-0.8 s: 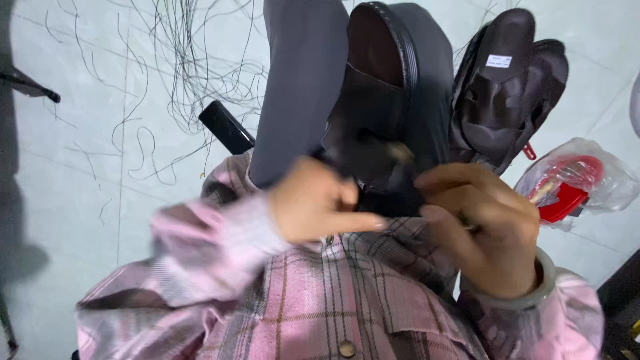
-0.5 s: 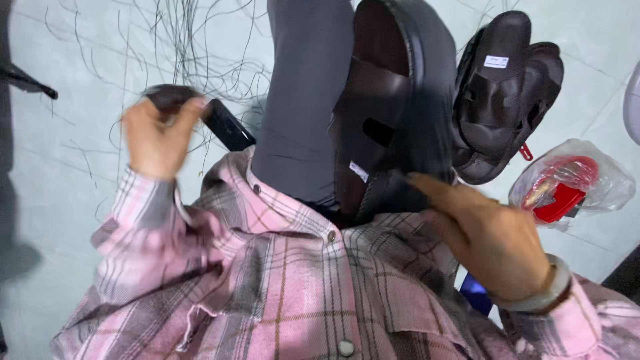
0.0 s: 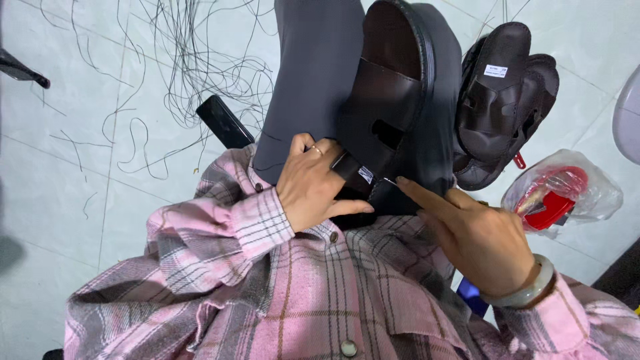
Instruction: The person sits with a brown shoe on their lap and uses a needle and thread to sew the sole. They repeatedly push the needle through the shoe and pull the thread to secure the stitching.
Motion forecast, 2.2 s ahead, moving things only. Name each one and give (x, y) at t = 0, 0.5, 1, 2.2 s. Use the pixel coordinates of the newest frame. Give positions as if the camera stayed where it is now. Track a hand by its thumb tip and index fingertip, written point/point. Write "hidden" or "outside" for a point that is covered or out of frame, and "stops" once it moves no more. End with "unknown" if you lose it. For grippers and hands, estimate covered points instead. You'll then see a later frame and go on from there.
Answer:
sewing needle (awl): (391, 182) (391, 173) (405, 187) hidden
black sewing thread: (272, 139) (277, 146) (291, 174) hidden
left hand: (375, 210)/(349, 168) (380, 205)/(340, 179) (359, 241)/(362, 230) (385, 192)/(387, 148)
right hand: (430, 211)/(409, 178) (407, 200)/(398, 174) (409, 200)/(415, 157) (484, 238)/(490, 182)

